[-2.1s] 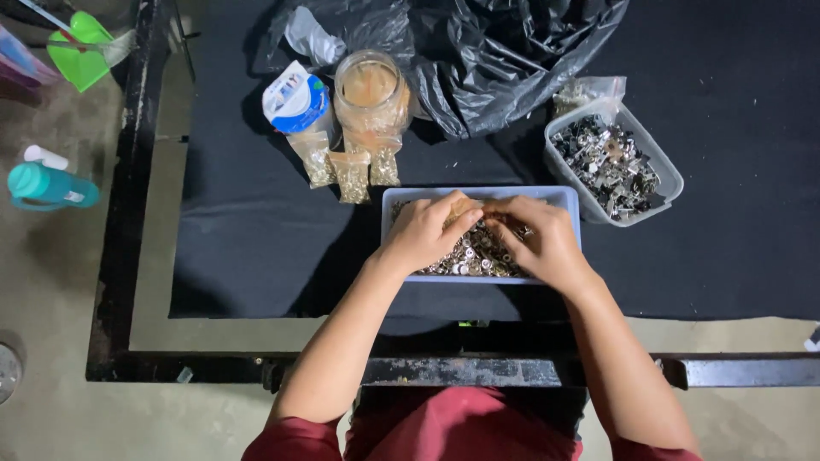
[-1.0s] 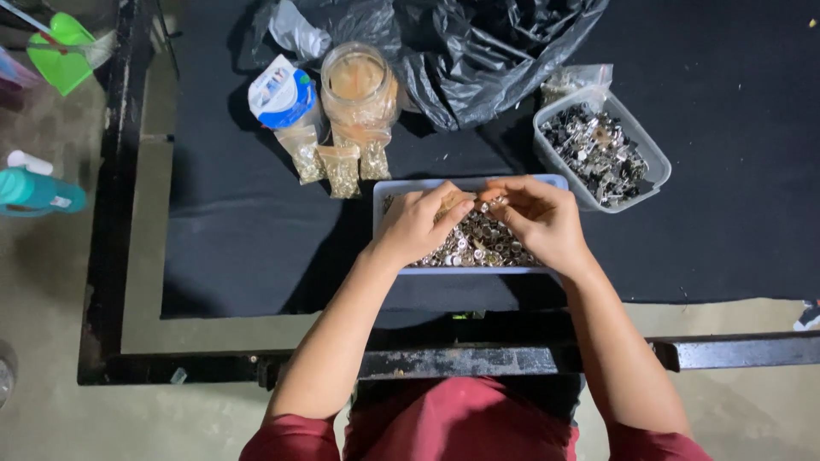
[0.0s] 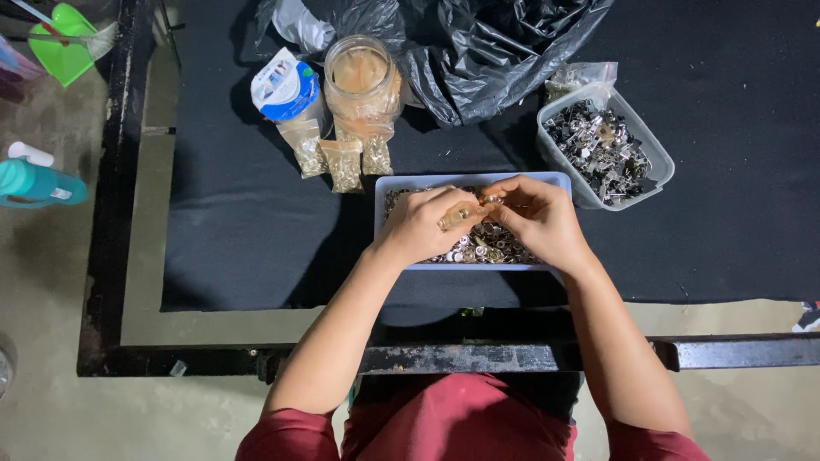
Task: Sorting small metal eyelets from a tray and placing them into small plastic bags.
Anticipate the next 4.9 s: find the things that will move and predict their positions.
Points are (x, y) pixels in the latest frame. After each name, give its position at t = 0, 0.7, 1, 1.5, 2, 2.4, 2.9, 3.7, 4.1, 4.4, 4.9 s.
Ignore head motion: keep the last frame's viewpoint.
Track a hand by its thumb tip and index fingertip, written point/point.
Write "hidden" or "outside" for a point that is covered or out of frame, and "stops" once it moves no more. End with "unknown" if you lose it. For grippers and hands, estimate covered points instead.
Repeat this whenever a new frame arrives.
small clear plastic bag: (459, 215) (461, 220) (452, 209) (467, 201) (451, 195) (446, 184) (448, 183) (465, 203) stops
left hand: (476, 217)/(479, 206) (473, 221)/(480, 209) (475, 208)/(471, 207) (484, 221)/(479, 188) (467, 190)/(469, 184) (466, 188)/(457, 170) (470, 190)/(459, 161) (484, 218)/(478, 186) (478, 221)/(469, 198) stops
right hand: (487, 210)/(485, 194) (480, 220)/(475, 200) (486, 214)/(478, 199) (493, 200)/(490, 193) (500, 194)/(485, 177) (471, 218)/(464, 209) (476, 215)/(473, 210) (490, 196)/(486, 191) (478, 200)/(474, 196) (479, 212)/(478, 203) (483, 212)/(482, 205)

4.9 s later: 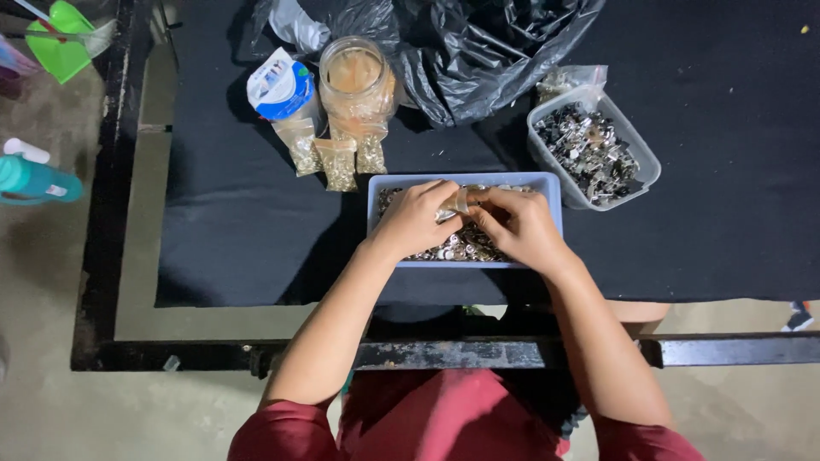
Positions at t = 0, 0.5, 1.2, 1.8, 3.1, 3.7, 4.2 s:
small clear plastic bag: (452, 204) (453, 205) (442, 189) (442, 193) (430, 179) (426, 172) (412, 170)
left hand: (465, 216)/(456, 202) (461, 216)/(457, 202) (459, 192)/(452, 186) (462, 196)/(457, 190) (451, 181)/(446, 173) (443, 176)/(442, 174) (429, 171)/(421, 168)
right hand: (471, 210)/(470, 204) (470, 215)/(469, 207) (471, 207)/(475, 189) (468, 213)/(464, 206) (488, 203)/(473, 195) (480, 211)/(472, 201) (464, 202)/(466, 194)

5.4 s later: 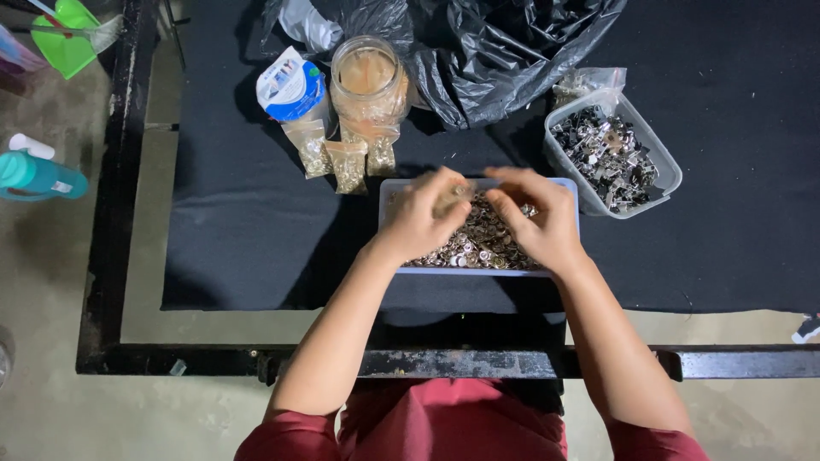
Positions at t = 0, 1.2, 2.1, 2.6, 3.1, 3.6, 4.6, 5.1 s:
small clear plastic bag: (451, 196) (404, 169) (424, 172) (423, 172) (423, 171) (426, 170) stops
left hand: (469, 204)/(468, 191) (419, 165)/(425, 157) (439, 173)/(442, 165) (437, 173)/(441, 164) (440, 173)/(443, 164) (442, 174)/(445, 166) (446, 177)/(447, 169) (445, 176)/(448, 174)
right hand: (490, 193)/(485, 181) (436, 202)/(452, 208) (505, 251)/(525, 223) (468, 229)/(461, 216) (456, 244)/(453, 229) (475, 239)/(471, 230) (503, 257)/(512, 242) (453, 256)/(475, 242)

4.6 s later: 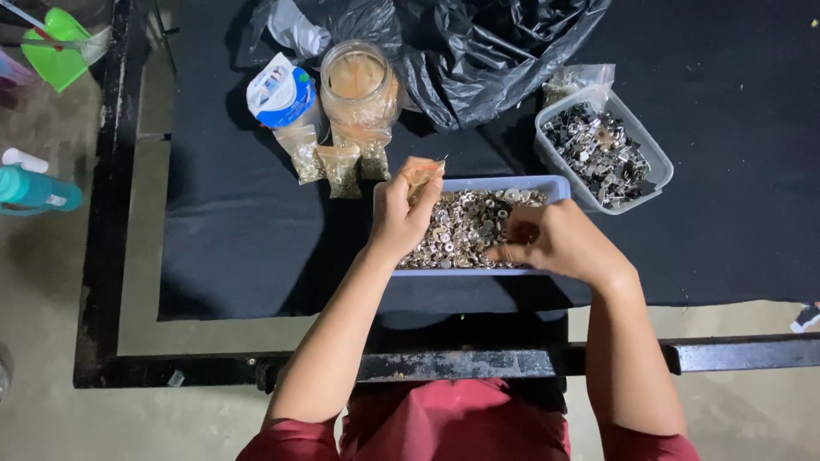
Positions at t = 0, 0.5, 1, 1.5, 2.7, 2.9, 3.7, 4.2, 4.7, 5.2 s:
small clear plastic bag: (422, 177) (423, 176) (424, 177) (432, 182) (440, 187) (441, 187) (441, 189) (449, 205) (446, 209) (451, 214)
left hand: (438, 179)/(439, 171) (438, 178)/(440, 176) (439, 178)/(441, 174) (443, 186)/(444, 183) (452, 193)/(453, 188) (452, 194)/(454, 189) (456, 195)/(457, 190) (471, 216)/(464, 199) (469, 216)/(468, 202) (475, 222)/(470, 209)
right hand: (498, 257)/(506, 242) (448, 257)/(470, 243) (481, 230)/(481, 207) (482, 229)/(474, 219) (497, 208)/(490, 201) (507, 207)/(509, 193) (484, 218)/(473, 214) (485, 218)/(481, 205) stops

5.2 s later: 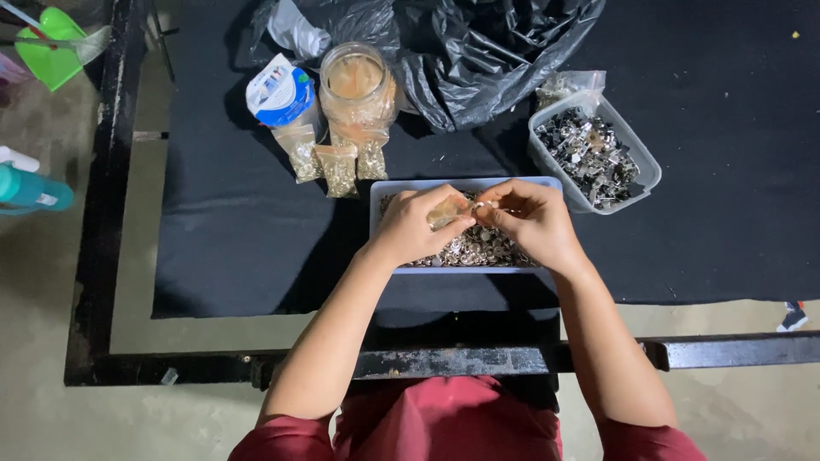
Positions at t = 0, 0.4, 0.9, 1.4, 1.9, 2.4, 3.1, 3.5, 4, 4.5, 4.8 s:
small clear plastic bag: (447, 211) (449, 214) (451, 207) (453, 207) (542, 195) (545, 193) (530, 212) (560, 188) (563, 188) (528, 206) (504, 213)
left hand: (471, 219)/(466, 206) (475, 231)/(462, 215) (475, 217)/(466, 202) (470, 204)/(472, 202) (496, 188)/(501, 181) (530, 238)/(522, 227) (482, 230)/(489, 216) (496, 216)/(497, 209) (493, 237)/(493, 229) (479, 230)/(489, 204) (477, 234)/(485, 205)
right hand: (478, 211)/(477, 197) (471, 213)/(469, 209) (488, 196)/(481, 191) (463, 229)/(473, 193) (534, 199)/(527, 191) (520, 201)/(527, 203) (507, 225)/(505, 221) (538, 175)/(528, 181) (533, 180)/(527, 183) (497, 215)/(498, 204) (483, 226)/(493, 219)

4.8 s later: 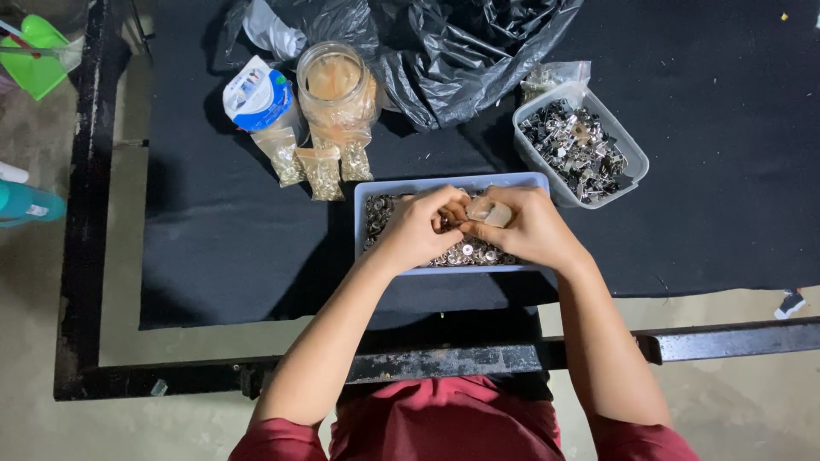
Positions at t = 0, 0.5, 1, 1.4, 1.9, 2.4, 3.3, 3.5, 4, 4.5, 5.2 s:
small clear plastic bag: (488, 213) (493, 208) (480, 222) (479, 218) (492, 212) (499, 209) (540, 177) (553, 175) (482, 214) (496, 196) (496, 200)
left hand: (463, 234)/(469, 205) (467, 225)/(471, 208) (452, 207)/(473, 174) (455, 214)/(473, 174) (462, 211)/(469, 196) (460, 211)/(461, 207) (438, 184)/(443, 180) (454, 207)/(463, 199) (456, 213)/(465, 202) (447, 205)/(466, 203) (444, 205)/(463, 196)
right hand: (467, 226)/(477, 219) (471, 225)/(478, 218) (453, 226)/(458, 216) (463, 215)/(472, 215) (469, 205)/(466, 211) (467, 204)/(471, 206) (522, 181)/(523, 149) (528, 173)/(529, 155) (472, 228)/(465, 195) (480, 211)/(482, 189) (478, 209)/(483, 205)

